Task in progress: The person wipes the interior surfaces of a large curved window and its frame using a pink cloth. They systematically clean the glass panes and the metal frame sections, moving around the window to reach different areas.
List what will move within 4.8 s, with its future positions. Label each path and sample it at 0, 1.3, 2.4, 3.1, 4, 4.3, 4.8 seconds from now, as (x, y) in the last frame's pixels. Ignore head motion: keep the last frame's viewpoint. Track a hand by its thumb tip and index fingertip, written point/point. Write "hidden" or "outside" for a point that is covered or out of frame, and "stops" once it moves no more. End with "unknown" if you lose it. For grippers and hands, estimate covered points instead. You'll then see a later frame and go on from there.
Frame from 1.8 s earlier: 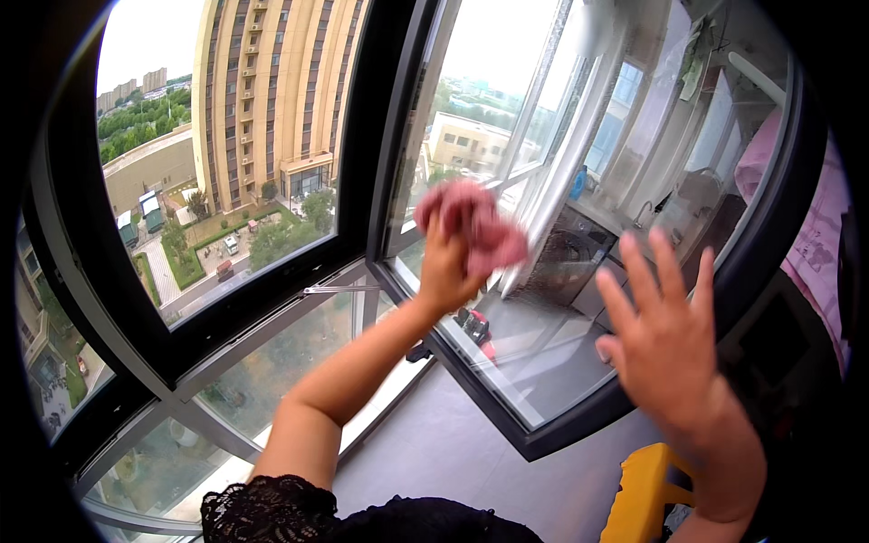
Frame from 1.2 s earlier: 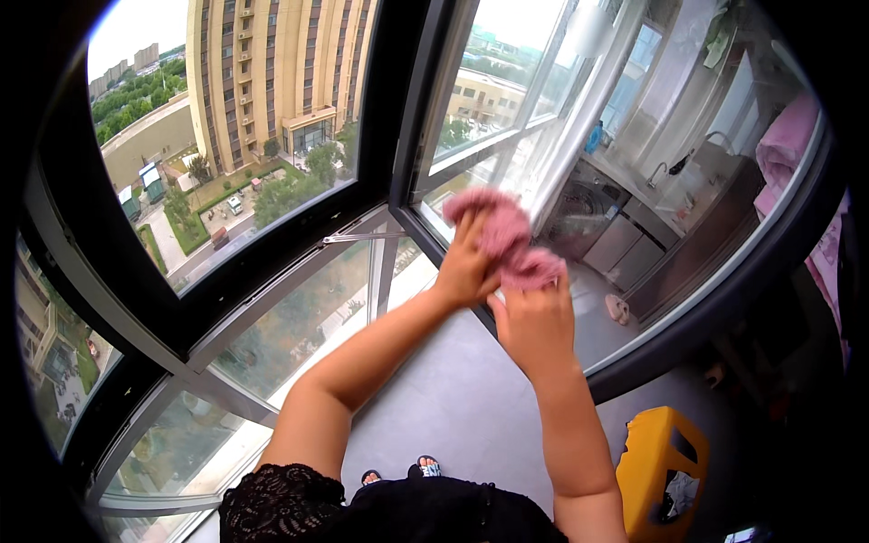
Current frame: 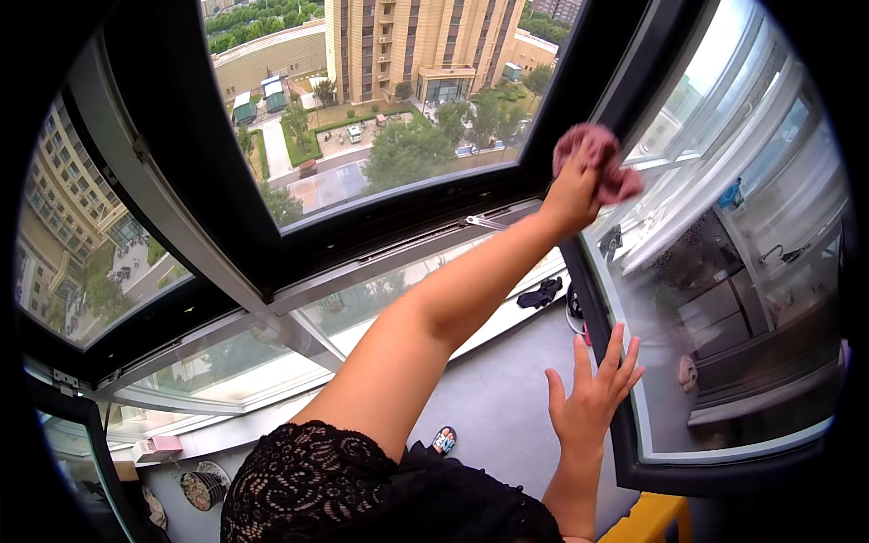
pink cloth: (596, 163) (451, 249) (428, 267) (415, 229) (345, 270) (203, 344) (189, 341)
left hand: (599, 186)/(602, 165) (301, 384)/(302, 373) (337, 392)/(336, 382) (338, 308)/(338, 285) (258, 407)/(234, 389) (257, 444)/(231, 429) (238, 462)/(215, 453)
right hand: (552, 374)/(577, 343) (437, 250)/(457, 242) (430, 284)/(433, 261) (395, 267)/(383, 251) (343, 303)/(320, 285) (218, 370)/(197, 364) (187, 370)/(177, 367)

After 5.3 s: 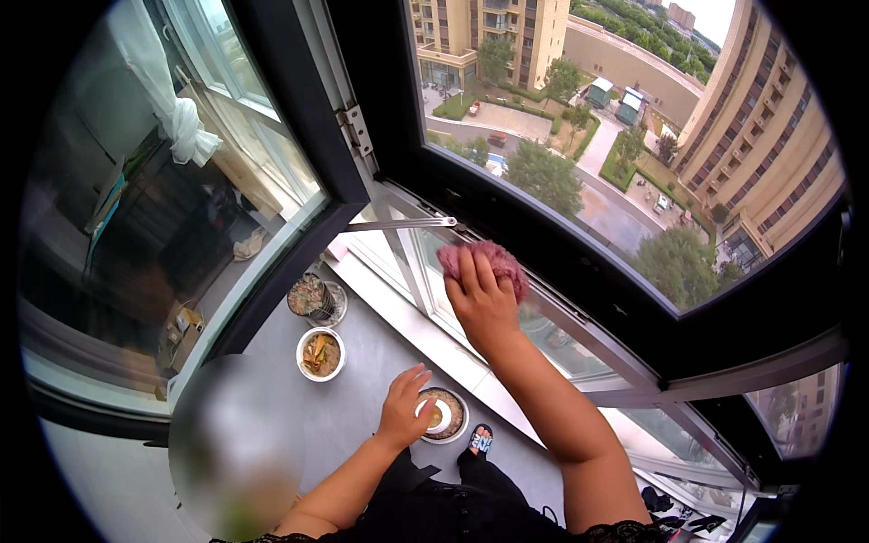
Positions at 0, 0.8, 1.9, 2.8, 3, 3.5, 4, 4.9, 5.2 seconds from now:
pink cloth: (483, 269) (453, 217) (625, 283) hidden hidden hidden (702, 158) (468, 164) (621, 330)
left hand: (431, 400)/(427, 374) (381, 371)/(379, 348) (456, 281)/(453, 230) (584, 253)/(592, 169) (619, 306)/(633, 233) (610, 324)/(625, 260) (563, 273)/(564, 207) (484, 262)/(476, 216) (492, 304)/(485, 258)
right hand: (457, 301)/(452, 285) (435, 238)/(421, 211) (587, 263)/(593, 235) unknown

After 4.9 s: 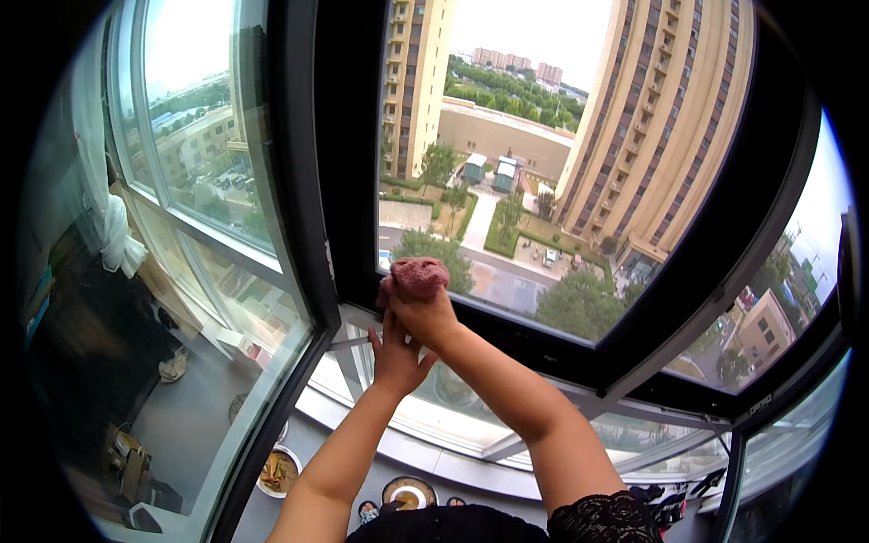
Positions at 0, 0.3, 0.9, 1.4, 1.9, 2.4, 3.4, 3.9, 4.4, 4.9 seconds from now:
pink cloth: (414, 281) (557, 369) (514, 372) (548, 406) (629, 381) (779, 232) hidden hidden (801, 107) (699, 335)
left hand: (437, 354)/(422, 320) (452, 384)/(439, 351) (444, 410)/(434, 383) (499, 411)/(508, 374) (541, 426)/(547, 382) (543, 425)/(540, 379) (754, 290)/(780, 223) unknown
right hand: (402, 307)/(396, 293) (546, 388)/(539, 368) (492, 395)/(484, 383) (524, 414)/(522, 404) (616, 383)/(632, 365) (773, 227)/(801, 203) unknown

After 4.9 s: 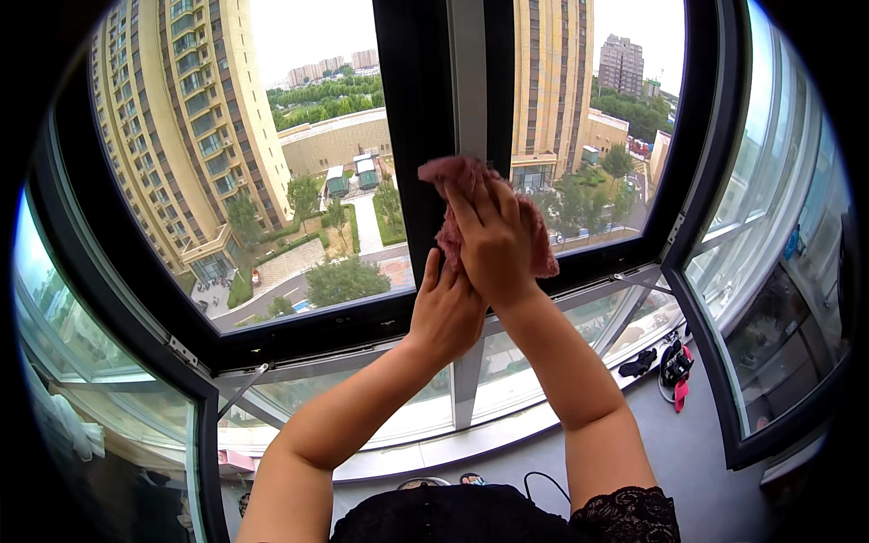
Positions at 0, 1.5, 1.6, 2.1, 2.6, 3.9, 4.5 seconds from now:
pink cloth: (486, 217) (483, 297) (484, 293) (456, 323) outside outside (412, 159)
left hand: (480, 299)/(483, 261) (447, 327)/(446, 304) (451, 317)/(448, 293) (455, 318)/(452, 289) outside outside (413, 122)/(428, 119)
right hand: (458, 220)/(449, 188) (460, 302)/(490, 276) (461, 302)/(489, 278) (460, 351)/(454, 303) outside (461, 37)/outside (510, 60)/(509, 23)

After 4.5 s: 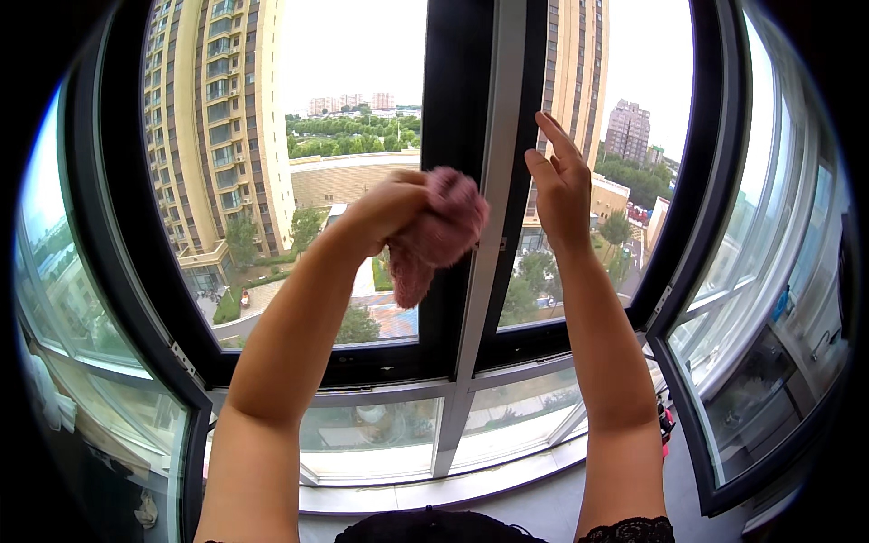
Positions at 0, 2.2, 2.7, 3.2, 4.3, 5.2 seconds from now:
pink cloth: (437, 228) (501, 216) (516, 182) (512, 246) (494, 296) (496, 294)
left hand: (442, 197)/(454, 193) (487, 28)/(491, 2) (513, 104)/(493, 66) (511, 144)/(506, 104) (511, 148)/(505, 104) (467, 281)/(474, 246)
right hand: (533, 153)/(535, 116) (501, 216)/(481, 200) (507, 168)/(496, 154) (493, 242)/(487, 232) (480, 304)/(480, 276) (477, 292)/(476, 276)

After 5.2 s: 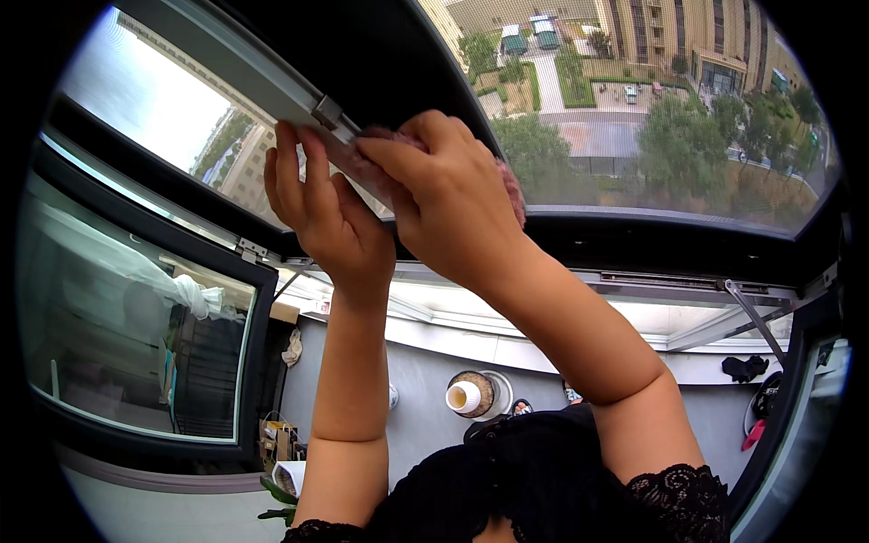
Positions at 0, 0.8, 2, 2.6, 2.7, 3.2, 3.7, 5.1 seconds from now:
pink cloth: (441, 174) (552, 265) hidden hidden hidden hidden hidden (375, 196)
left hand: (335, 176)/(312, 126) (441, 248)/(427, 210) (284, 139)/(216, 89) unknown
right hand: (384, 180)/(373, 156) (490, 281)/(490, 276) unknown

